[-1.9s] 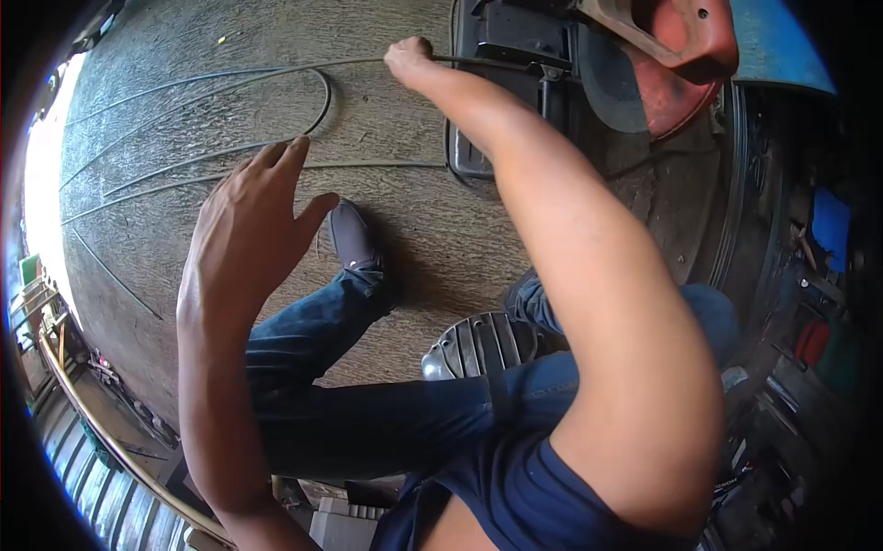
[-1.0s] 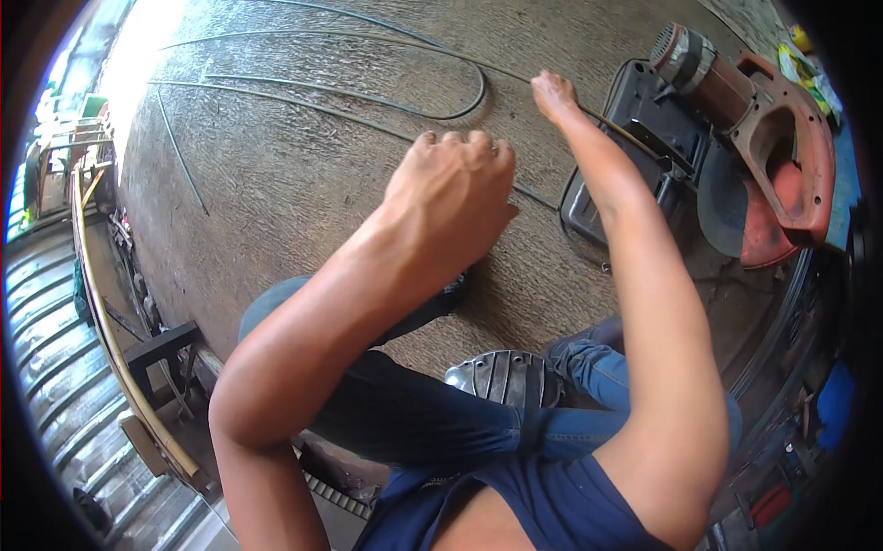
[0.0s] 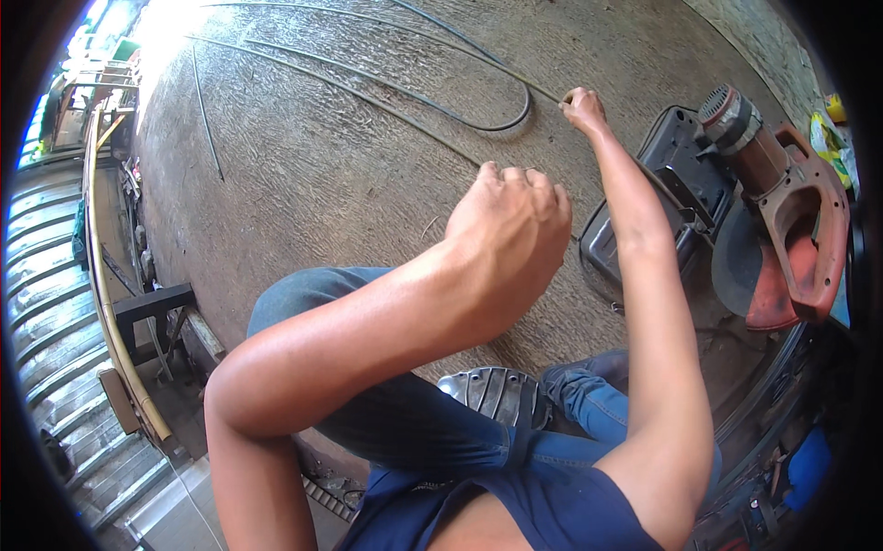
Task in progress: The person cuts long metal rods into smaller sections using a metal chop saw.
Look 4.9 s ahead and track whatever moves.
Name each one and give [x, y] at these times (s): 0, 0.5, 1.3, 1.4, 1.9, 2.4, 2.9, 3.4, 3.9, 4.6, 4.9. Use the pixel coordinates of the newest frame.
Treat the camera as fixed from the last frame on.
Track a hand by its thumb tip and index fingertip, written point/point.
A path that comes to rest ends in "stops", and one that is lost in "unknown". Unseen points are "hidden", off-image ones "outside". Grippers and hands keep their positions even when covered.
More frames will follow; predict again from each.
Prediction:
long metal rod: [517, 77] [520, 76] [514, 73] [513, 72] [516, 74] [527, 81] [532, 82] [533, 88] [515, 76] [530, 90] [546, 102]
left hand: [544, 250]/[544, 194] [553, 258]/[553, 199] [556, 260]/[553, 200] [552, 256]/[552, 196] [542, 255]/[540, 194] [556, 262]/[553, 205] [557, 258]/[555, 199] [444, 149]/[433, 123] [450, 52]/[449, 42] [465, 60]/[463, 56] [487, 71]/[485, 68]
right hand: [561, 104]/[566, 101] [558, 100]/[563, 98] [547, 96]/[551, 91] [548, 98]/[550, 98] [543, 95]/[549, 94] [576, 109]/[578, 112] [568, 99]/[578, 99] [559, 104]/[563, 104] [553, 100]/[560, 108] [582, 127]/[589, 123] [575, 172]/[580, 166]

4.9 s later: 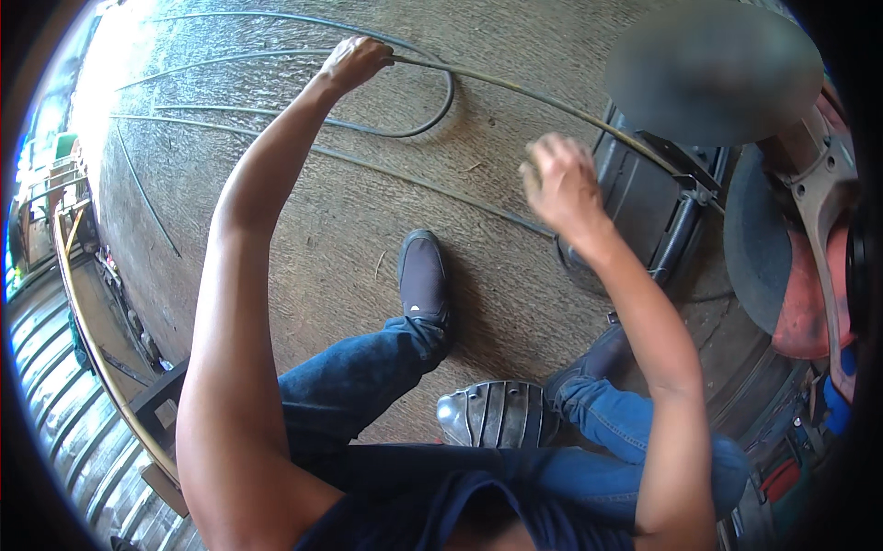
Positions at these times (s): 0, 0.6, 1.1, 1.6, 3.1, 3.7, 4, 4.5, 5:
long metal rod: [476, 74] [576, 114] [550, 92] [575, 108] [603, 126] [581, 112] [585, 117] [593, 121] [605, 127]
left hand: [392, 61]/[389, 57] [542, 101]/[541, 94] [474, 90]/[466, 33] [485, 83]/[485, 67] [506, 85]/[509, 76] [510, 86]/[503, 72] [507, 91]/[501, 86] [561, 110]/[553, 99] [576, 117]/[569, 100]
right hand: [528, 165]/[534, 154] [672, 483]/[681, 472] [762, 319]/[761, 310] [724, 215]/[725, 205] [734, 233]/[734, 224] [736, 228]/[739, 218] [738, 228]/[740, 217] [751, 249]/[750, 238] [757, 248]/[757, 238]

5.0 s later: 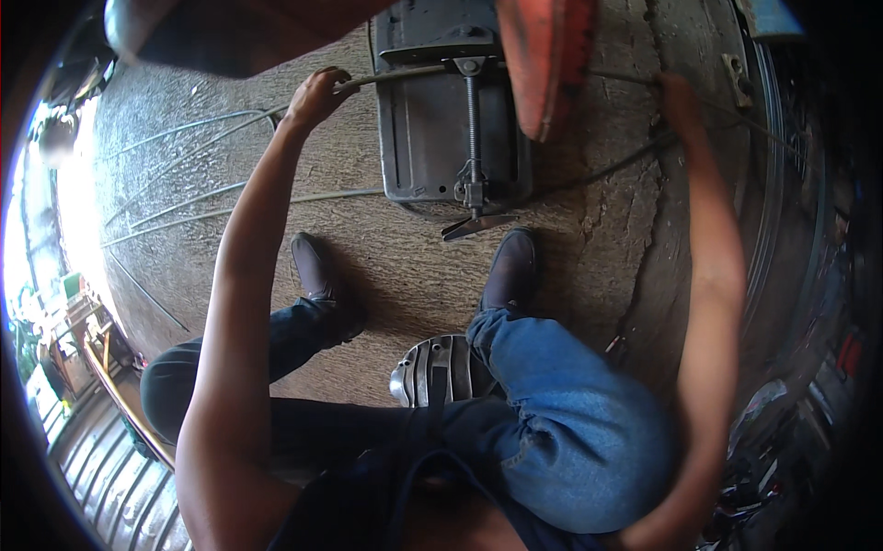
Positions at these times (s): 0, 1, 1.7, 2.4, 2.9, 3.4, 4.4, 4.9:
long metal rod: [379, 79] [530, 64] [526, 63] [524, 64] [524, 64] [523, 62] [254, 116] [241, 122]
red chop saw: [517, 39] [517, 39] [517, 39] [517, 39] [454, 5] [499, 10] [542, 56] [468, 33]
left hand: [357, 88]/[349, 79] [330, 85]/[329, 74] [336, 92]/[341, 83] [331, 97]/[337, 82] [143, 32]/[138, 13] outside [322, 190]/[283, 91] [286, 194]/[287, 188]
right hand: [661, 85]/[656, 75] [625, 78]/[623, 76] [595, 84]/[602, 78] [577, 75]/[585, 76] [571, 73]/[598, 89] [569, 71]/[584, 83] [577, 67]/[576, 67] [580, 64]/[576, 60]

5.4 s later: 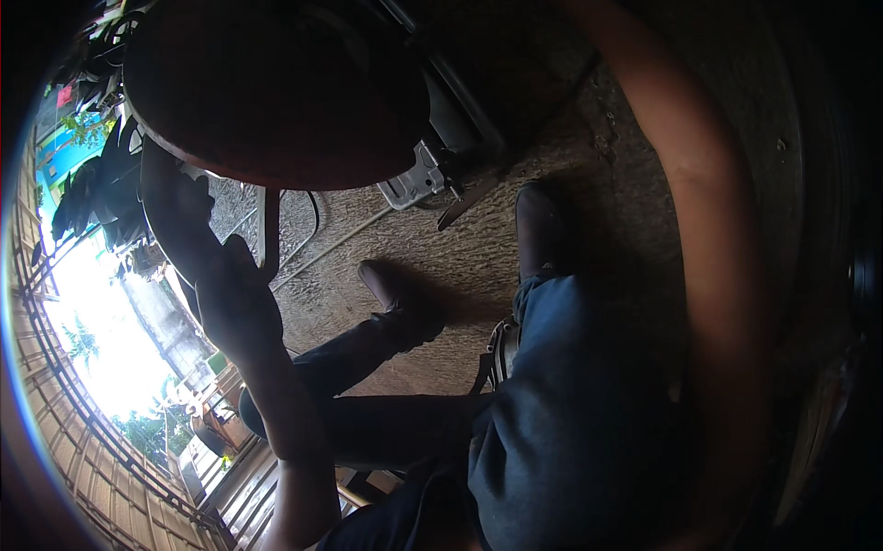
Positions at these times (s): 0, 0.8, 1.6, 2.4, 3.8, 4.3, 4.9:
long metal rod: [244, 219] [244, 222] [251, 214] [250, 214] [345, 105] stops
red chop saw: [265, 106] [263, 111] [267, 114] [271, 113] [235, 206] [240, 172] [247, 176]
metal vise crank handle: [466, 202] [466, 202] [466, 202] [466, 202] [470, 199] [491, 174] [479, 188]
left hand: [255, 255]/[256, 253] [246, 249]/[248, 254] [257, 261]/[248, 257] [268, 271]/[261, 268] [145, 211]/[131, 164] [155, 177]/[152, 153] [167, 219]/[170, 196]
right hand: outside outside outside outside [473, 210]/[487, 162] [496, 173]/[507, 155] [490, 192]/[498, 180]

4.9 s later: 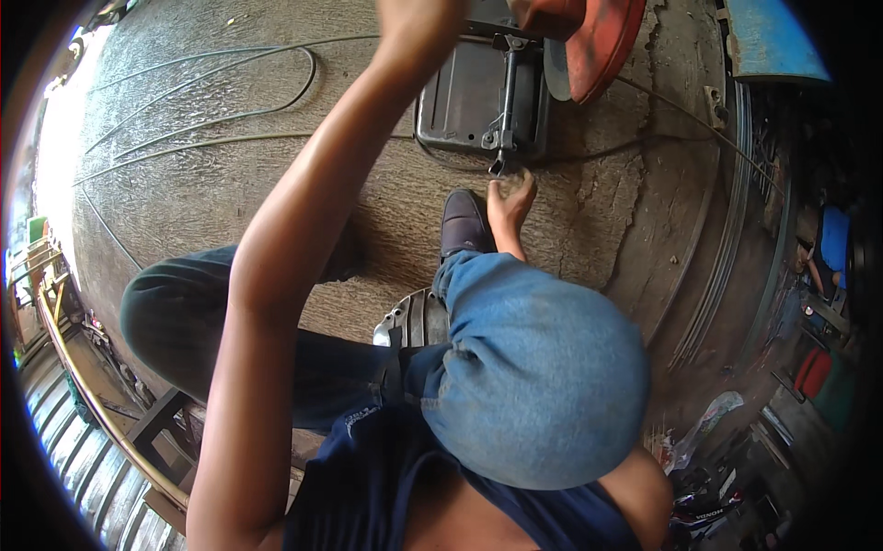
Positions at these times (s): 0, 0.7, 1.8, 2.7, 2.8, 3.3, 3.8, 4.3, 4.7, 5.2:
long metal rod: [352, 37] [352, 37] [352, 37] [352, 37] [352, 37] [352, 37] [352, 37] [460, 38] [454, 36] [445, 35]
red chop saw: [586, 34] [586, 34] [586, 34] [586, 34] [586, 34] [586, 34] [586, 34] [585, 30] [578, 22] [573, 18]
left hand: outside [426, 124]/[404, 106] [446, 153]/[427, 133] [465, 156]/[469, 161] [465, 156]/[470, 162] [475, 154]/[473, 165] outside outside outside outside
right hand: [493, 177]/[500, 173] [503, 170]/[506, 162] [501, 164]/[493, 162] [511, 158]/[505, 159] [511, 158]/[504, 159] [520, 162]/[511, 161] [589, 60]/[591, 63] [565, 57]/[567, 61] [562, 57]/[564, 62] [557, 56]/[559, 61]

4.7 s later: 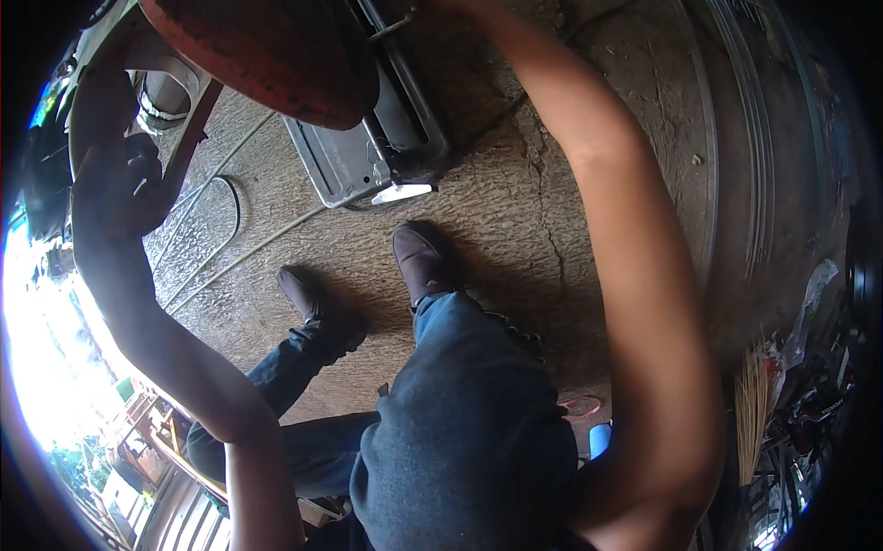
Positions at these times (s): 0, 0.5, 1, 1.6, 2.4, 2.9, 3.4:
long metal rod: [268, 116] [263, 120] [268, 116] [257, 128] [396, 25] [249, 134] [396, 27]
red chop saw: [248, 62] [245, 60] [246, 65] [262, 67] [268, 64] [262, 60] [262, 78]
left hand: [124, 162]/[111, 141] [131, 168]/[118, 154] [136, 168]/[113, 141] [182, 138]/[169, 96] [158, 165]/[180, 137] [172, 171]/[168, 148] [185, 188]/[174, 162]

